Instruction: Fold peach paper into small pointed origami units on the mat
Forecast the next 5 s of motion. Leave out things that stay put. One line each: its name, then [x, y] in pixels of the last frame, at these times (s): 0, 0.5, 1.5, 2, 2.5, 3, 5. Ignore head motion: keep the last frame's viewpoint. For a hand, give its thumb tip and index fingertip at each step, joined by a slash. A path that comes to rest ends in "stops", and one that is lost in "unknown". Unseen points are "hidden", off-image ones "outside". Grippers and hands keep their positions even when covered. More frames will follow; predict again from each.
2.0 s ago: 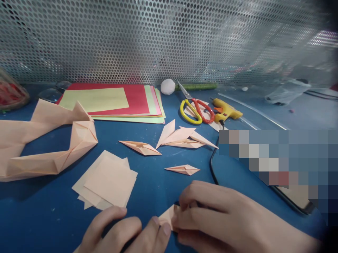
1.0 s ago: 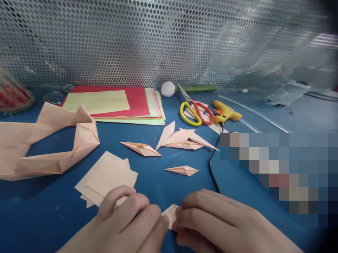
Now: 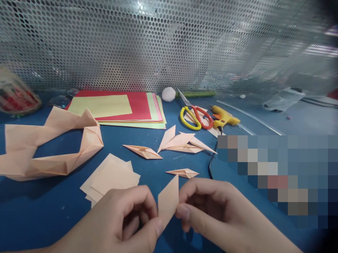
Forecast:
small peach origami paper piece: [168, 202] [174, 221] [168, 209] [166, 207] [166, 207] [165, 207] [163, 207]
left hand: [164, 224]/[149, 233] [166, 238]/[175, 204] [145, 206]/[162, 211] [141, 213]/[155, 215] [141, 209]/[156, 216] [148, 203]/[154, 213] unknown
right hand: [166, 216]/[174, 215] [168, 212]/[172, 229] [179, 204]/[169, 215] [177, 209]/[172, 220] [177, 201]/[171, 220] [174, 206]/[170, 223] [183, 206]/[167, 216]

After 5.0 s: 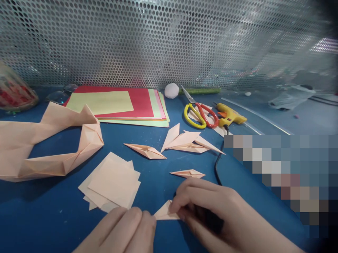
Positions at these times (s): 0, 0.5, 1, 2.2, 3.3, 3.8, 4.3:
right hand: [189, 210]/[173, 222] [179, 206]/[171, 221] [175, 204]/[160, 203] [177, 202]/[167, 215] [183, 209]/[167, 227] [186, 204]/[176, 225] [181, 221]/[172, 227]

